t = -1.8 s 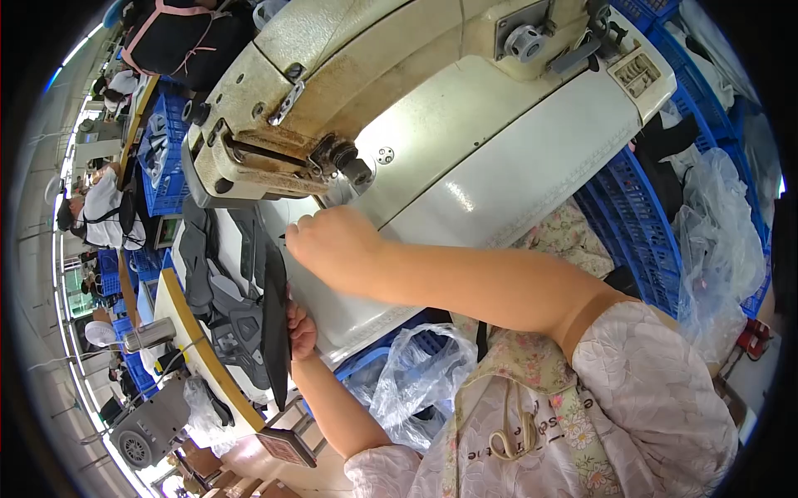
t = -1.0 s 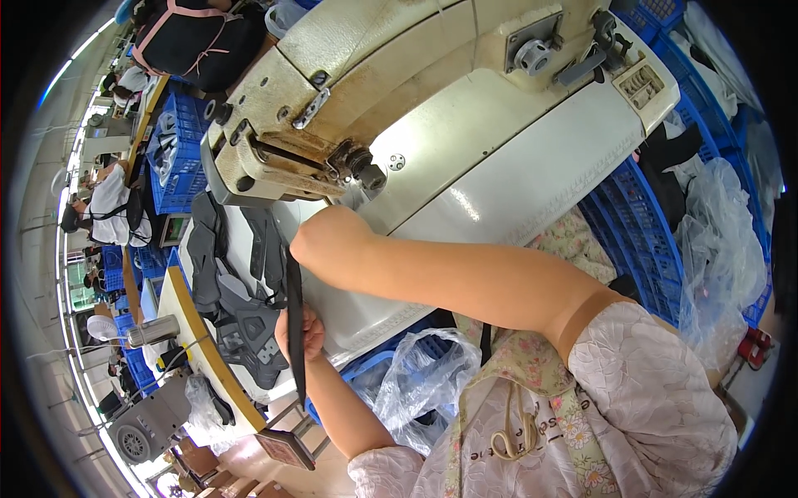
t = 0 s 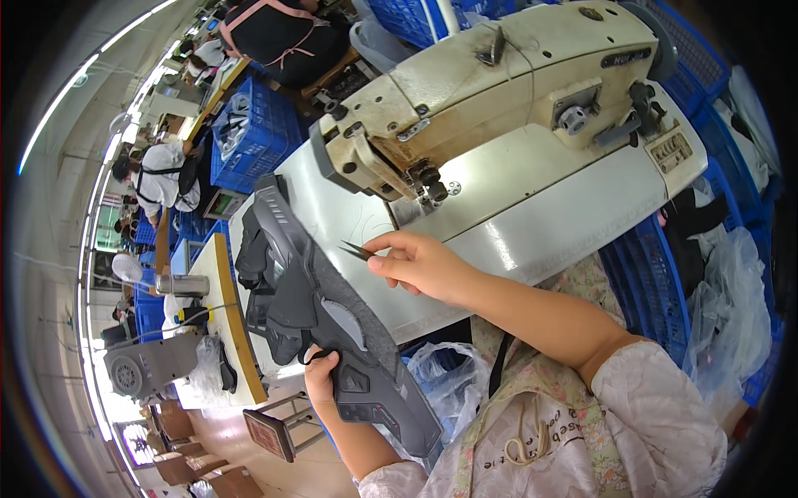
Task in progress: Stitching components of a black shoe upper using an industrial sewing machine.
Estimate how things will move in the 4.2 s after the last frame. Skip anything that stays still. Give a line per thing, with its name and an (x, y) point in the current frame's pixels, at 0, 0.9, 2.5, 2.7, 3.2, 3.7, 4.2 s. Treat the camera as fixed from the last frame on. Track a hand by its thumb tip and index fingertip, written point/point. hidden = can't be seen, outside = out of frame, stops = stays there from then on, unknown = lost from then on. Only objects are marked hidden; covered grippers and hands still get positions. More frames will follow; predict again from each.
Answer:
black shoe upper with felt panel: (339, 317) (360, 330) (372, 338) (373, 340) outside outside hidden
thread snips: (364, 253) (367, 274) (388, 283) (403, 274) (393, 297) (376, 359) (393, 357)
left hand: (335, 358)/(334, 329) (354, 386)/(345, 370) (359, 409)/(354, 392) (362, 404)/(353, 408) outside outside outside
right hand: (368, 265)/(363, 256) (375, 280)/(361, 252) (407, 279)/(392, 246) (416, 271)/(400, 236) (414, 286)/(393, 258) (394, 338)/(375, 320) (415, 339)/(398, 321)

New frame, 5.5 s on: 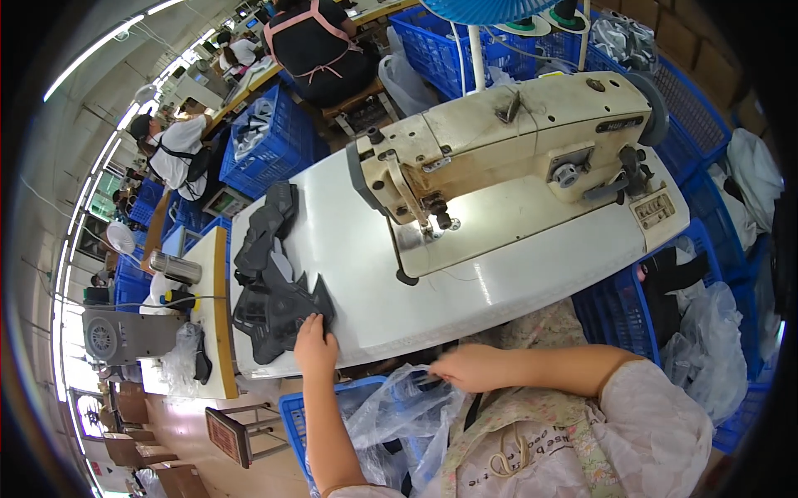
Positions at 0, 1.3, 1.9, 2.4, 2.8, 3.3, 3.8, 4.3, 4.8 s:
thread snips: (433, 370) (655, 210) stops
black shoe upper: (281, 293) (292, 277) (285, 294) (391, 309) (436, 317) (447, 309) (461, 301) (471, 299) (475, 298)
black fabric panel: hidden (660, 304) (651, 306) (613, 331) (550, 315) (543, 281) (504, 261) (466, 252) (468, 253)
left hand: (325, 333)/(319, 316) (282, 326)/(269, 319) (263, 331)/(248, 325) (435, 348)/(432, 309) (523, 284)/(519, 266) (402, 262)/(384, 247) (435, 285)/(402, 259) (446, 291)/(425, 252) (451, 284)/(424, 249)
right hand: (445, 370)/(436, 368) (671, 241)/(670, 233) (650, 323)/(664, 312) (620, 362)/(606, 317) (571, 346)/(539, 311) (550, 307)/(539, 290) (527, 285)/(524, 242) (482, 268)/(462, 251) (469, 263)/(460, 252)

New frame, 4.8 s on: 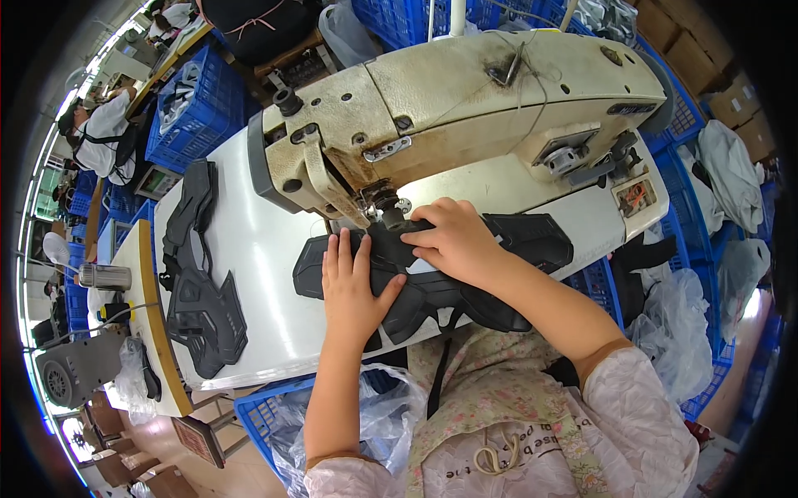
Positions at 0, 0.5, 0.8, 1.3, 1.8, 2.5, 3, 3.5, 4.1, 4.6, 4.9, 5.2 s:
right hand: (419, 253)/(407, 241) (418, 252)/(404, 245) (419, 259)/(404, 247) (424, 267)/(408, 247) (418, 261)/(407, 250) (418, 267)/(409, 252) (420, 272)/(407, 255) (418, 250)/(407, 237) stops

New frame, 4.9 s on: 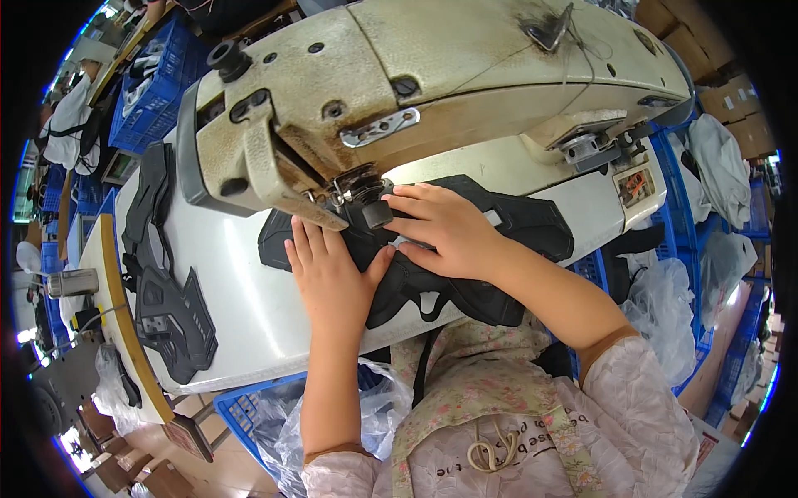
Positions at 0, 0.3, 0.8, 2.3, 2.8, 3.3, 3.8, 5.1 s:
black shoe upper: (411, 274) (410, 269) (404, 246) (371, 283) (366, 265) (365, 248) (358, 239) (331, 268)
black fabric panel: (405, 214) (407, 212) (409, 191) (405, 242) (403, 235) (407, 220) (402, 219) (371, 248)
left hand: (386, 250)/(318, 214) (385, 243)/(318, 209) (378, 221)/(321, 193) (356, 250)/(317, 202) (348, 229)/(323, 194) (342, 212)/(330, 185) (348, 215)/(325, 196) (321, 238)/(328, 210)
right hand: (404, 247)/(392, 227) (404, 241)/(390, 220) (396, 220)/(384, 198) (380, 260)/(373, 227) (375, 245)/(373, 207) (366, 226)/(367, 188) (377, 220)/(380, 189) (399, 242)/(371, 222)

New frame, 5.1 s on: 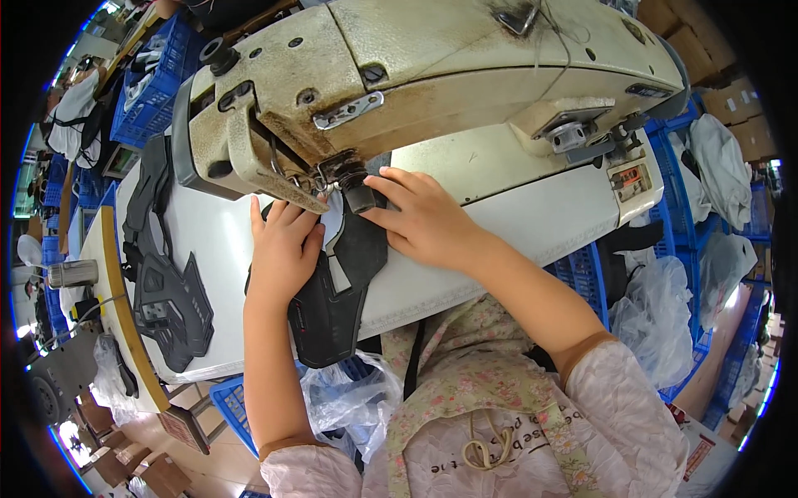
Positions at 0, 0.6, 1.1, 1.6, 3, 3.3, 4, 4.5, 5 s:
black shoe upper: (324, 255) (318, 254) (313, 251) (315, 252) (342, 243) (354, 231) (359, 223) (352, 236) (341, 238)
black fabric panel: (364, 237) (359, 232) (354, 233) (353, 233) (370, 208) hidden hidden hidden hidden
left hand: (316, 226)/(323, 199) (313, 227)/(322, 199) (309, 230)/(323, 211) (310, 224)/(319, 203) (322, 227)/(325, 210) (331, 232)/(332, 218) (335, 219)/(328, 203) (333, 225)/(328, 201) (330, 222)/(322, 190)
right hand: (391, 232)/(364, 211) (385, 240)/(358, 216) (374, 251)/(353, 240) (376, 241)/(348, 228) (373, 206)/(360, 200) (376, 186)/(359, 184) (379, 167)/(360, 161) (388, 194)/(367, 184) (384, 205)/(358, 192)

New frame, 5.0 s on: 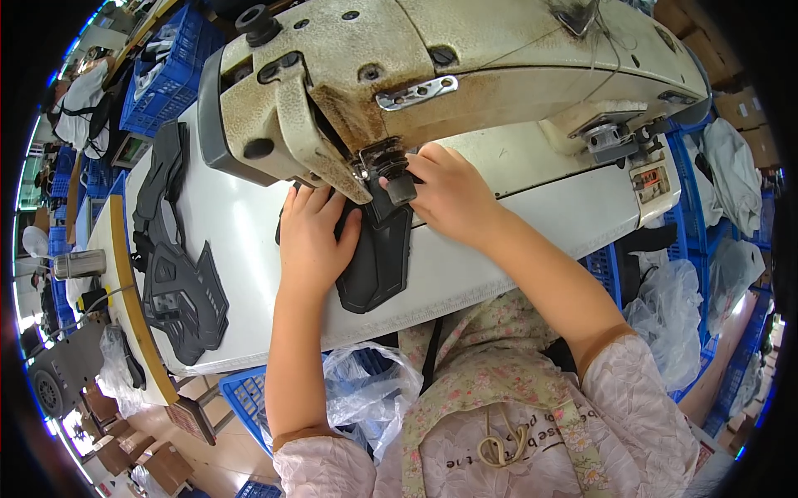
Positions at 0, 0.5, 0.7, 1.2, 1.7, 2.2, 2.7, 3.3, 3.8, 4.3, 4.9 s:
black shoe upper: (364, 230) (364, 230) (363, 229) (368, 229) (365, 227) (365, 227) (365, 225) (358, 212) (353, 204) stops
left hand: (353, 214)/(345, 181) (353, 219)/(343, 182) (360, 223)/(342, 178) (365, 228)/(341, 181) (371, 241)/(340, 180) (370, 243)/(340, 181) (369, 238)/(340, 178) (361, 218)/(334, 172) (356, 196)/(345, 171) (358, 199)/(330, 169) (343, 230)/(349, 179)
right hand: (409, 198)/(384, 184) (415, 205)/(396, 192) (421, 208)/(404, 197) (415, 215)/(395, 198) (406, 232)/(397, 196) (404, 234)/(397, 196) (404, 231)/(395, 193) (398, 210)/(389, 176) (388, 191)/(398, 174) (389, 184)/(406, 175) (427, 183)/(408, 169)

